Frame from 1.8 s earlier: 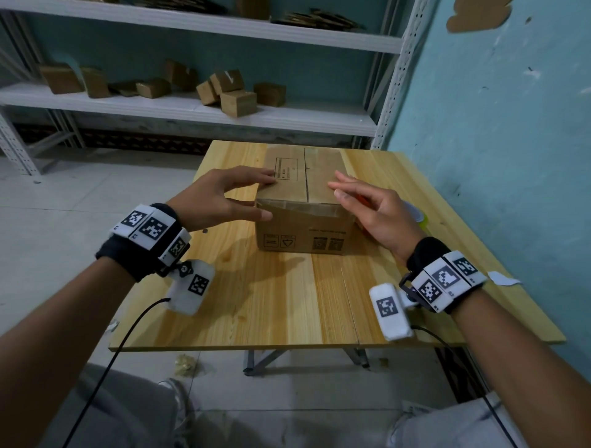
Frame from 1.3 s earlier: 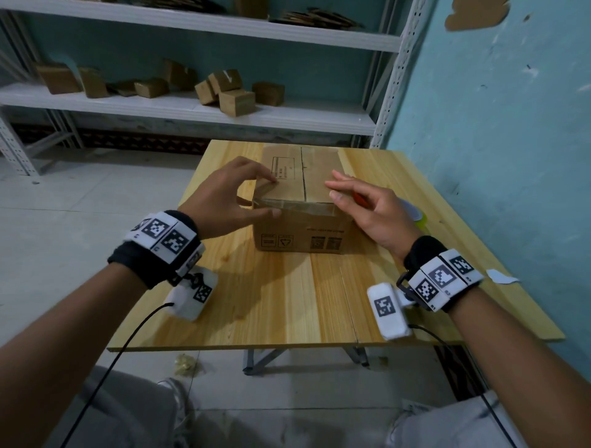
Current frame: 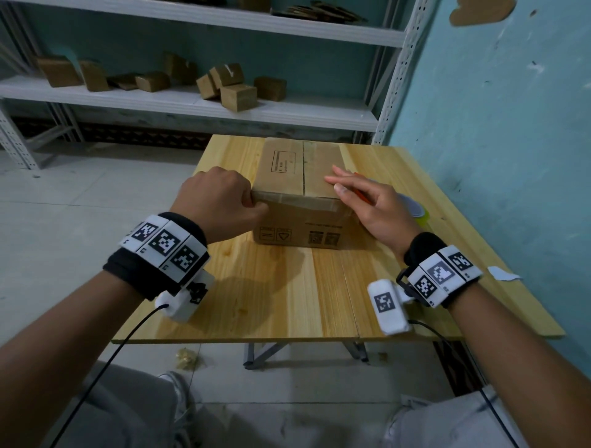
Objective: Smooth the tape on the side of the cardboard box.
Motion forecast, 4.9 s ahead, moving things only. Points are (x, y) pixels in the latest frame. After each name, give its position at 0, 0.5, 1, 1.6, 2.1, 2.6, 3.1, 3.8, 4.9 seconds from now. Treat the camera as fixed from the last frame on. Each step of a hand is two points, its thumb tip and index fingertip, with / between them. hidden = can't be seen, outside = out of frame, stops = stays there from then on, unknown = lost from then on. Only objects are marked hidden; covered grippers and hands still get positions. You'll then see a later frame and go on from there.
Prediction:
left hand: (263, 199)/(243, 211) (264, 197)/(245, 212) (257, 197)/(250, 211) (252, 193)/(231, 215) (291, 193)/(289, 187) (295, 197)/(289, 193) (296, 206)/(289, 190) (286, 206)/(281, 188) (272, 203)/(269, 182)
right hand: (335, 192)/(324, 180) (335, 193)/(323, 181) (331, 193)/(322, 180) (329, 191)/(319, 180) (304, 196)/(305, 190) (303, 201)/(306, 193) (302, 207)/(305, 192) (303, 209)/(309, 185) (333, 208)/(335, 183)

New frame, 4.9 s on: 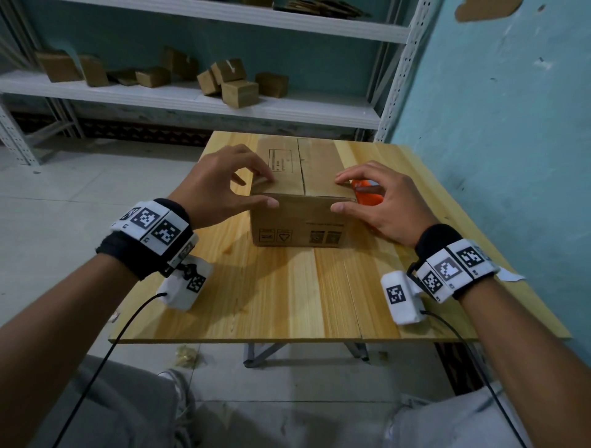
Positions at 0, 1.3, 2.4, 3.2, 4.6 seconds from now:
left hand: (274, 201)/(271, 179) (279, 201)/(272, 180) (294, 208)/(275, 178) (300, 199)/(277, 178) (291, 193)/(275, 178)
right hand: (336, 206)/(338, 181) (331, 200)/(337, 182) (312, 208)/(336, 181) (310, 197)/(337, 182) (326, 197)/(337, 184)

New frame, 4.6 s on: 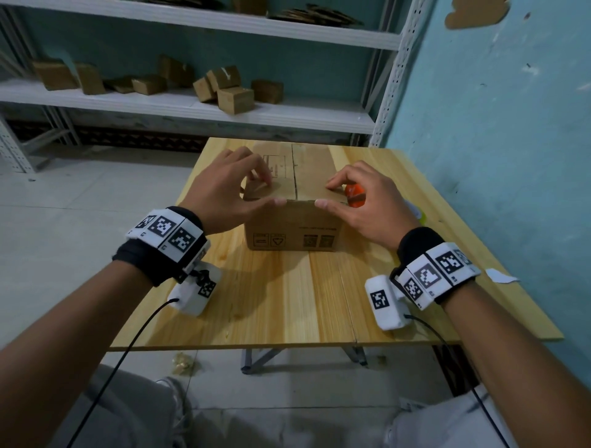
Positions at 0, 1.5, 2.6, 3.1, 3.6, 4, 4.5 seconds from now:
left hand: (284, 199)/(269, 184) (293, 210)/(271, 185) (283, 197)/(270, 184) (251, 160)/(255, 160) (241, 199)/(261, 178) (244, 172)/(242, 182) (244, 213)/(241, 208)
right hand: (319, 202)/(331, 190) (300, 210)/(327, 188) (323, 203)/(330, 188) (363, 170)/(349, 171) (351, 211)/(334, 188) (345, 206)/(355, 198) (346, 215)/(350, 210)

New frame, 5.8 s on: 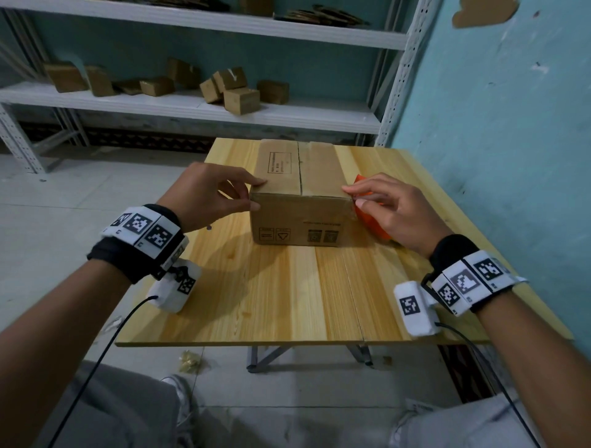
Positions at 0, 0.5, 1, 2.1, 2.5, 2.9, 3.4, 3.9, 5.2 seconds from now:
brown cardboard box: (300, 194) (300, 194) (300, 194) (299, 194) (297, 189) (297, 190) (300, 190) (289, 191) (286, 189)
left hand: (254, 205)/(264, 180) (258, 199)/(264, 183) (252, 211)/(261, 185) (251, 206)/(264, 179) (318, 210)/(333, 178) (316, 231)/(338, 175) (332, 229)/(330, 191) (302, 224)/(301, 192) (295, 188)/(292, 188)
right hand: (359, 201)/(344, 189) (357, 201)/(344, 189) (356, 199)/(342, 188) (354, 201)/(343, 191) (326, 209)/(335, 195) (329, 212)/(337, 194) (331, 217)/(335, 198) (297, 214)/(303, 198) (298, 197)/(296, 192)

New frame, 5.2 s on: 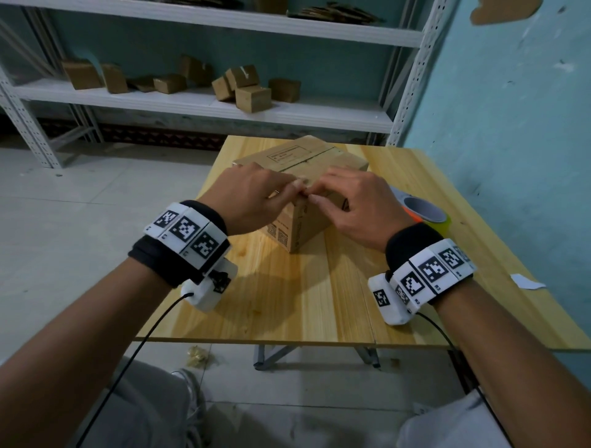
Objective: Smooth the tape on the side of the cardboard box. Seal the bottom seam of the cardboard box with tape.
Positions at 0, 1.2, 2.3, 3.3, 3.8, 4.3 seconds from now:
brown cardboard box: (299, 188) (300, 187) (292, 184) (323, 184) (347, 191) (371, 216)
orange tape dispenser with tape roll: (419, 212) (419, 212) (419, 212) (394, 209) (443, 174) (426, 167)
left hand: (309, 187)/(306, 187) (312, 197)/(303, 192) (284, 186)/(286, 171) (293, 173)/(301, 166) (309, 178)/(321, 174) (332, 125)/(350, 144)
right hand: (311, 196)/(309, 191) (311, 197)/(307, 194) (366, 188)/(340, 172) (388, 222)/(403, 206) (457, 134)/(457, 163) (427, 109)/(431, 156)

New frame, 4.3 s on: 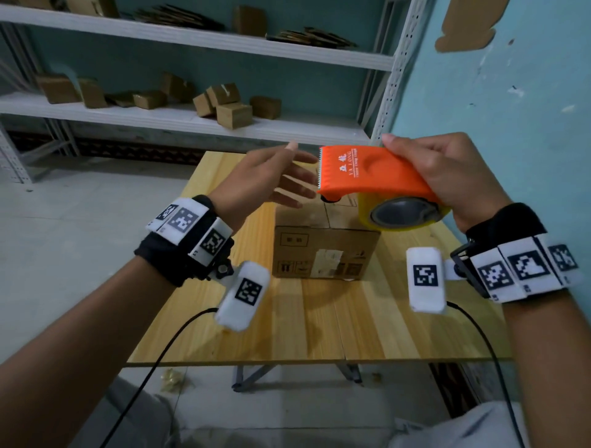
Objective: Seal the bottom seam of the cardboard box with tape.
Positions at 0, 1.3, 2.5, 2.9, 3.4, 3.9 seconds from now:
orange tape dispenser with tape roll: (383, 185) (348, 184) (365, 200) (373, 203) (410, 210) (423, 214)
left hand: (296, 144)/(316, 162) (291, 165)/(297, 192) (300, 155)/(293, 197) (301, 157)/(293, 200) (275, 170)/(262, 212) (270, 179)/(264, 220)
right hand: (383, 130)/(391, 174) (346, 127)/(358, 168) (355, 149)/(378, 192) (362, 154)/(384, 194) (396, 165)/(415, 198) (407, 170)/(422, 200)

